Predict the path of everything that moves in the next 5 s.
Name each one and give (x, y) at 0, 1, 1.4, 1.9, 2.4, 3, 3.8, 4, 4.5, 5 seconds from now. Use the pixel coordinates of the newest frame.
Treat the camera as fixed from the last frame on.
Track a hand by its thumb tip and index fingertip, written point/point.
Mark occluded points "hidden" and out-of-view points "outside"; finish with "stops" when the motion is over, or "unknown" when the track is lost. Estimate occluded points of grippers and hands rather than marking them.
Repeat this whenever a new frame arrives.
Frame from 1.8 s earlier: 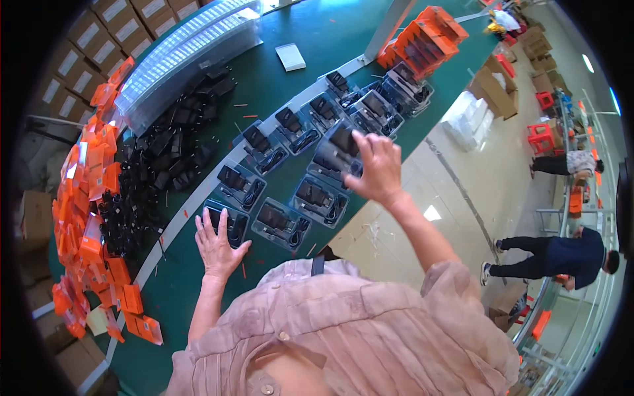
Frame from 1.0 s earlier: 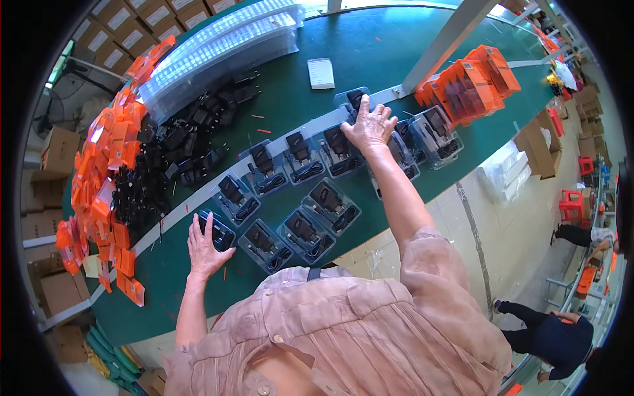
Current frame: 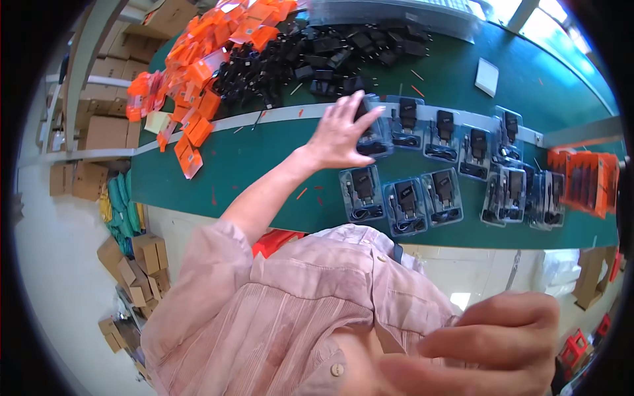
clear tray with black charger: (371, 127) (446, 131) stops
stack of empty clear plastic trays: hidden hidden hidden hidden (450, 14) (455, 24) (452, 23) (452, 21) (457, 24) (249, 149)
left hand: (368, 158)/(380, 109) (242, 109)/(236, 95) (295, 89)/(298, 72) (286, 40)/(287, 24) (352, 9)/outside (440, 28)/outside (442, 31)/outside (439, 27)/outside outside (228, 105)/(236, 95)
right hand: (404, 350)/(386, 339) (367, 223)/(360, 205) (251, 200)/(250, 188) (372, 110)/(369, 100) (468, 13)/(478, 17) (464, 23)/(463, 18) (447, 30)/(448, 1) (443, 28)/outside (470, 41)/(478, 6) (234, 148)/(233, 127)

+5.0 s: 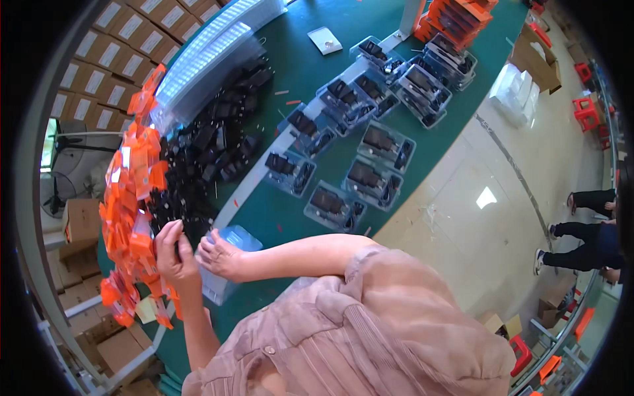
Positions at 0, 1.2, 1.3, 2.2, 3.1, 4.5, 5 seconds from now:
clear tray with black charger: (334, 208) (378, 178) (377, 180) (393, 140) (429, 75) (439, 72) (444, 63)
clear tray with black charger: (372, 182) (372, 182) (383, 188) (387, 151) (420, 85) (433, 83) hidden
clear tray with black charger: (386, 148) (385, 145) (389, 144) (392, 152) (423, 90) (434, 88) hidden
left hand: (180, 238)/(179, 225) (387, 209)/(386, 168) (388, 209)/(385, 168) (379, 148)/(363, 154) (414, 71)/(399, 83) (419, 79)/(405, 97) (385, 114)/(368, 73)
right hand: (217, 269)/(201, 254) (400, 145)/(401, 124) (407, 150)/(406, 131) (410, 147)/(416, 130) (438, 89)/(442, 98) (454, 88)/(447, 96) (464, 84)/(457, 92)

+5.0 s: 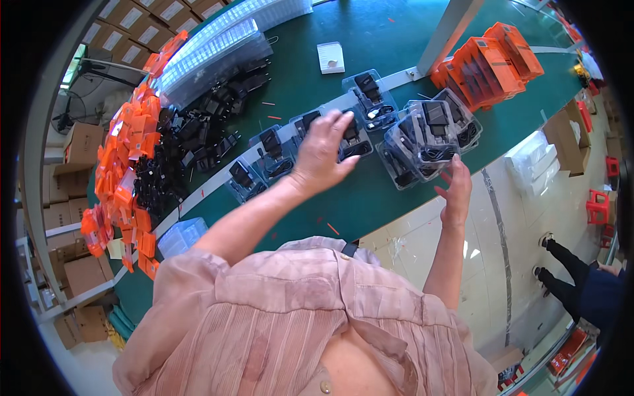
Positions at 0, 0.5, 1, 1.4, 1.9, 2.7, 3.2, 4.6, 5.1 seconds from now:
clear tray with black charger: (371, 97) (371, 97) (371, 97) (371, 97) (373, 98) (377, 99) (378, 100) (375, 93) (399, 79)
clear tray with black charger: (311, 132) (339, 132) (356, 138) (343, 140) (375, 88) (360, 170) stops
clear tray with black charger: (352, 137) (352, 137) (354, 143) (340, 143) (374, 91) (355, 171) stops
left hand: (354, 161)/(348, 115) (348, 163)/(354, 106) (352, 126)/(343, 115) (332, 125)/(331, 106) (368, 69)/(366, 60) (374, 120)/(374, 82) (373, 122)/(381, 84) (370, 103)/(351, 94) (391, 88)/(378, 73)
right hand: (456, 156)/(451, 158) (446, 193)/(451, 188) (360, 154)/(359, 160) (345, 156)/(345, 161) (374, 102)/(373, 105) (369, 199)/(375, 199) (366, 198)/(378, 199) (366, 191)/(371, 190) (360, 190)/(368, 188)

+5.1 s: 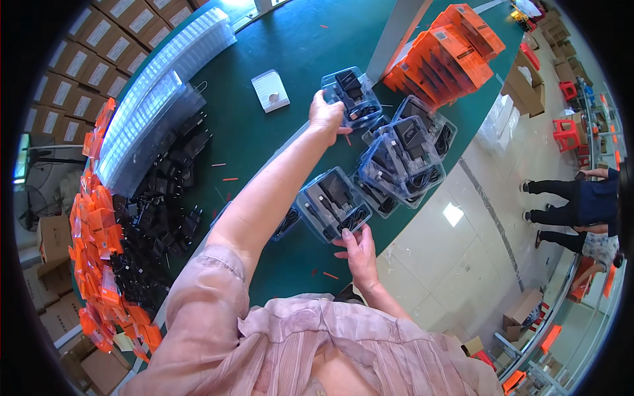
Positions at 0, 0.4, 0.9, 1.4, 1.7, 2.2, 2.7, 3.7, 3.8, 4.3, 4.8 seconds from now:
clear tray with black charger: (334, 205) (331, 202) (315, 155) (366, 73) (365, 77) (361, 80) (362, 72) stops
clear tray with black charger: (229, 269) (229, 269) (229, 269) (229, 269) (229, 269) (229, 269) (229, 269) (234, 272) (237, 271) (290, 198) (326, 128)
clear tray with black charger: (283, 222) (283, 222) (283, 222) (283, 222) (283, 222) (283, 222) (271, 205) (229, 227) (230, 221) (312, 122) hidden
clear tray with black charger: (330, 210) (328, 207) (312, 161) (363, 79) (363, 83) hidden hidden hidden hidden hidden hidden
left hand: (342, 106)/(323, 91) (339, 128)/(331, 130) (295, 123)/(301, 119) (356, 47)/(360, 57) (358, 55)/(362, 60) (349, 49)/(346, 46) (198, 255)/(195, 244) (260, 288)/(223, 253) (262, 288)/(229, 252) (307, 220)/(285, 175) (335, 161)/(315, 104)
right hand: (344, 230)/(349, 221) (345, 229)/(351, 220) (321, 194)/(350, 163) (385, 71)/(389, 80) (390, 87)/(401, 87) (390, 81)/(405, 80) (280, 230)/(270, 185) (246, 239)/(227, 199) (247, 236)/(226, 197) (318, 148)/(309, 99) (330, 102)/(332, 77)

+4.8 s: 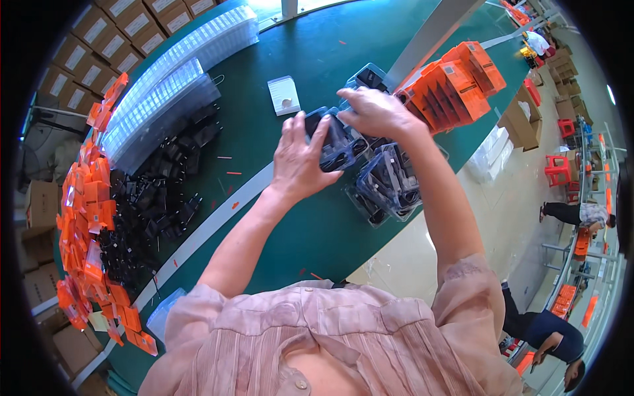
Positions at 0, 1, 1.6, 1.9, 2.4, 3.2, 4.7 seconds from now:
stack of empty clear plastic trays: (166, 313) (166, 313) (174, 312) (192, 315) (191, 319) (191, 317) (192, 311)
left hand: (335, 171)/(327, 116) (317, 162)/(304, 153) (191, 320)/(157, 297) (210, 321)/(174, 299) (215, 319)/(176, 296) (215, 317)/(179, 295) (220, 312)/(177, 290)
right hand: (340, 117)/(344, 94) (354, 132)/(344, 116) (188, 306)/(189, 301) (205, 306)/(207, 304) (199, 313)/(200, 309) (200, 306)/(204, 305) (207, 306)/(209, 301)

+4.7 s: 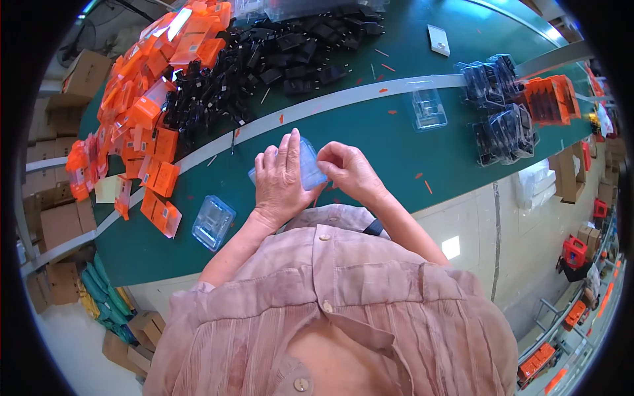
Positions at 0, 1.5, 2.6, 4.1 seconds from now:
stack of empty clear plastic trays: (291, 168) (305, 165) (307, 163) (317, 166)
empty clear plastic tray: hidden (382, 113) (407, 105) (407, 105)
left hand: (322, 183)/(294, 132) (334, 179)/(320, 127) (338, 179)/(318, 124) (341, 186)/(344, 140)
right hand: (318, 166)/(319, 164) (388, 141)/(389, 143) (332, 155)/(332, 152) (459, 189)/(455, 189)

